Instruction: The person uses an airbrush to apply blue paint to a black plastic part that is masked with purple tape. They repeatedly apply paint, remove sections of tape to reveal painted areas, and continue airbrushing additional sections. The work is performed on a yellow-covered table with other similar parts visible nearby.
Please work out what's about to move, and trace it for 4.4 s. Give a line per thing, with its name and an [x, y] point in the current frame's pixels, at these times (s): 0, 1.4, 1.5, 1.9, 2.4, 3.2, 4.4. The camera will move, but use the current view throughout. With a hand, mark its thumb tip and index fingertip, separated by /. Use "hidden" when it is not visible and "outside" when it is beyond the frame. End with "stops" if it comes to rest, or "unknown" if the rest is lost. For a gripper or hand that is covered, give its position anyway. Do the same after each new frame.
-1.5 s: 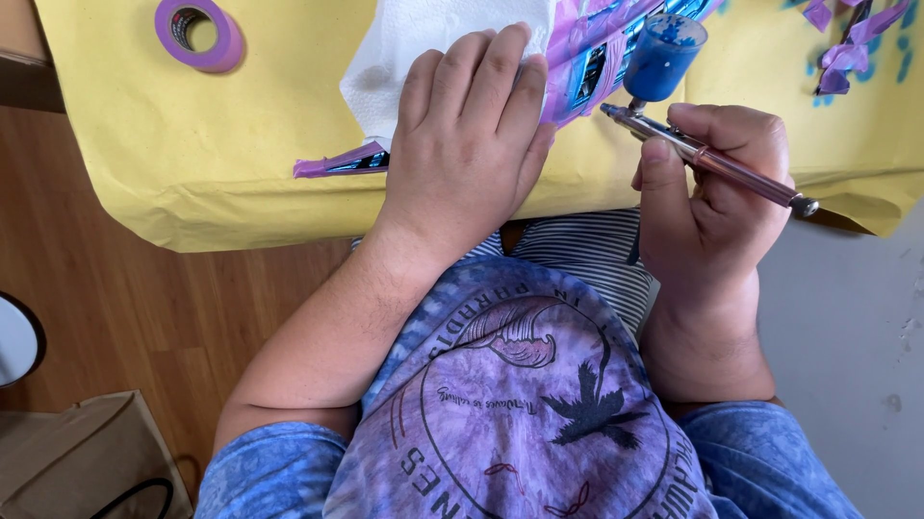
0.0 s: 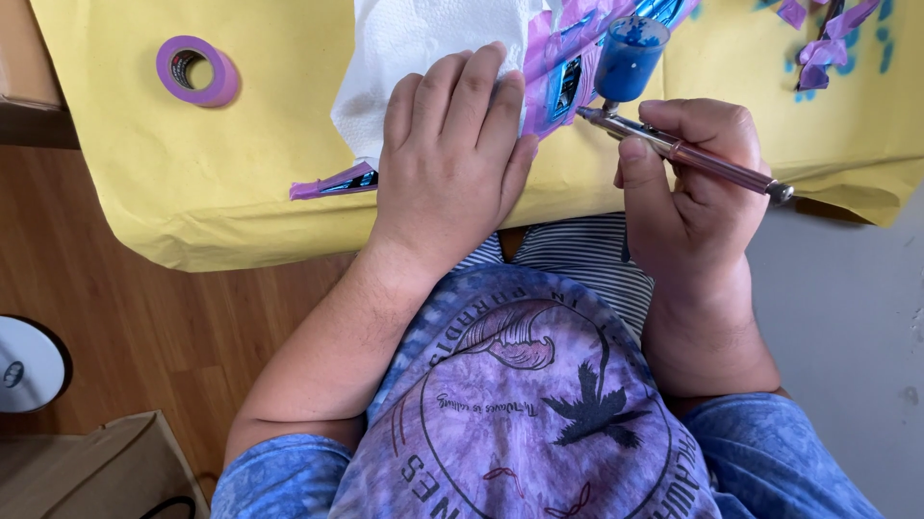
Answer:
right hand: [634, 136]/[649, 118] [640, 132]/[660, 114] [642, 131]/[661, 115] [641, 132]/[660, 114] [637, 134]/[656, 118] [643, 125]/[659, 107] [646, 123]/[666, 105]

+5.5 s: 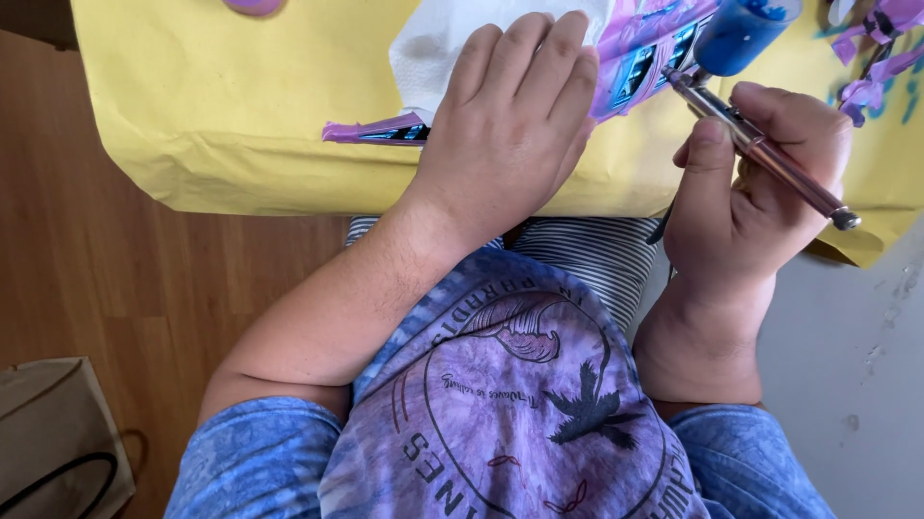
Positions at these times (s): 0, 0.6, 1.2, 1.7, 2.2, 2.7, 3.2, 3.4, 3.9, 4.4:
airbrush with blue paint cup: [745, 134] [759, 123] [764, 125] [758, 127] [752, 130] [752, 128] [769, 131] [798, 142] [807, 127] [787, 132]
black plastic part masked with purple tape: [630, 72] [630, 71] [633, 71] [633, 70] [635, 71] [637, 70] [638, 65] [653, 57] [658, 49] [708, 64]
white paper towel: [450, 32] [450, 30] [453, 26] [452, 27] [454, 27] [453, 26] outside outside outside [610, 17]
left hand: [587, 81]/[579, 48] [582, 77]/[575, 51] [587, 72]/[580, 51] [587, 75]/[581, 49] [587, 83]/[584, 51] [584, 92]/[585, 50] [588, 114]/[595, 49] [551, 133]/[577, 57] [546, 131]/[561, 71] [599, 160]/[610, 114]
right hand: [717, 119]/[742, 105] [731, 108]/[756, 99] [733, 111]/[761, 99] [730, 113]/[757, 102] [721, 117]/[748, 107] [721, 115]/[747, 104] [747, 113]/[780, 82] [770, 125]/[801, 99] [785, 113]/[823, 81] [763, 122]/[793, 93]

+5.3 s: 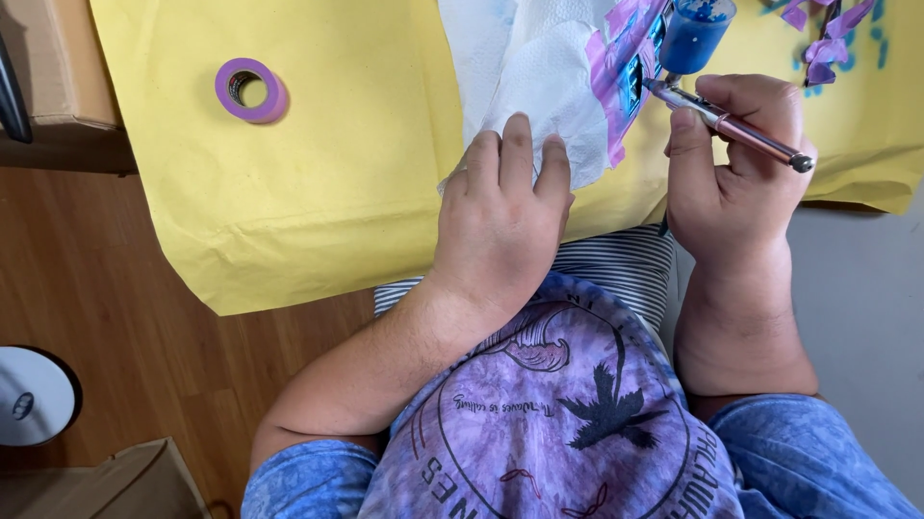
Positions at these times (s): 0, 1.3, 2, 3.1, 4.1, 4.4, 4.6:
airbrush with blue paint cup: [716, 118] [720, 128] [719, 121] [745, 116] [692, 77] [680, 84] [685, 89]
black plastic part masked with purple tape: [628, 81] [621, 86] [622, 86] [623, 84] [585, 81] stops
white paper towel: [531, 75] [529, 85] [526, 87] [529, 87] [480, 62] stops
left hand: [547, 170]/[551, 144] [530, 165]/[548, 147] [537, 169]/[548, 147] [538, 172]/[549, 146] [477, 160]/[487, 114] stops
right hand: [691, 107]/[706, 95] [694, 117]/[713, 108] [692, 114]/[708, 106] [716, 102]/[739, 73] [659, 75]/[671, 52] [652, 80]/[667, 63] [654, 84]/[670, 68]

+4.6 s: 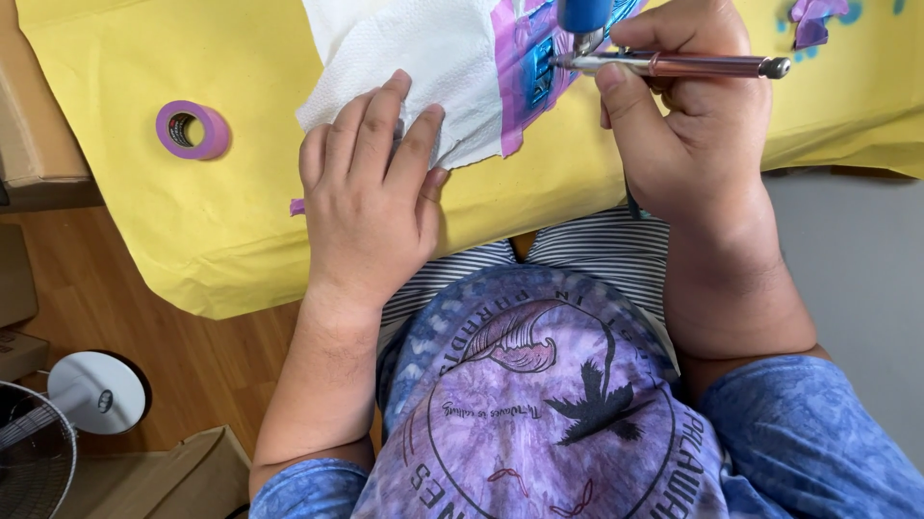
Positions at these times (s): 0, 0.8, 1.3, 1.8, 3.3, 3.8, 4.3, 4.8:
airbrush with blue paint cup: [647, 65] [657, 72] [648, 91] [664, 86] [655, 117] [648, 121] [658, 108] [671, 113]
white paper towel: [419, 61] [422, 63] [424, 62] [425, 62] [426, 85] stops
right hand: [613, 63]/[626, 44] [624, 67]/[637, 51] [613, 86]/[631, 68] [627, 81]/[640, 48] [621, 113]/[633, 94] [615, 114]/[628, 97] [623, 105]/[640, 89] [632, 107]/[646, 72]

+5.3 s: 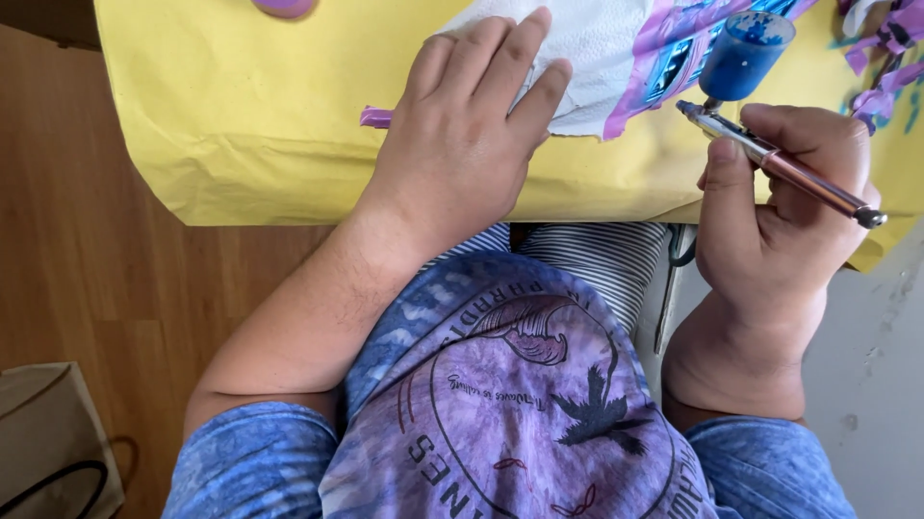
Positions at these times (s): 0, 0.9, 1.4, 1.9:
airbrush with blue paint cup: [761, 153] [798, 151] [707, 127] [699, 131]
black plastic part masked with purple tape: [666, 68] [676, 60] [602, 58] [598, 59]
white paper towel: [570, 43] [569, 21] [534, 0] outside
left hand: [527, 104]/[558, 70] [539, 119]/[559, 62] [523, 113]/[502, 64] [520, 116]/[499, 68]
right hand: [732, 135]/[757, 123] [768, 135]/[798, 111] [687, 123]/[697, 93] [675, 128]/[699, 102]

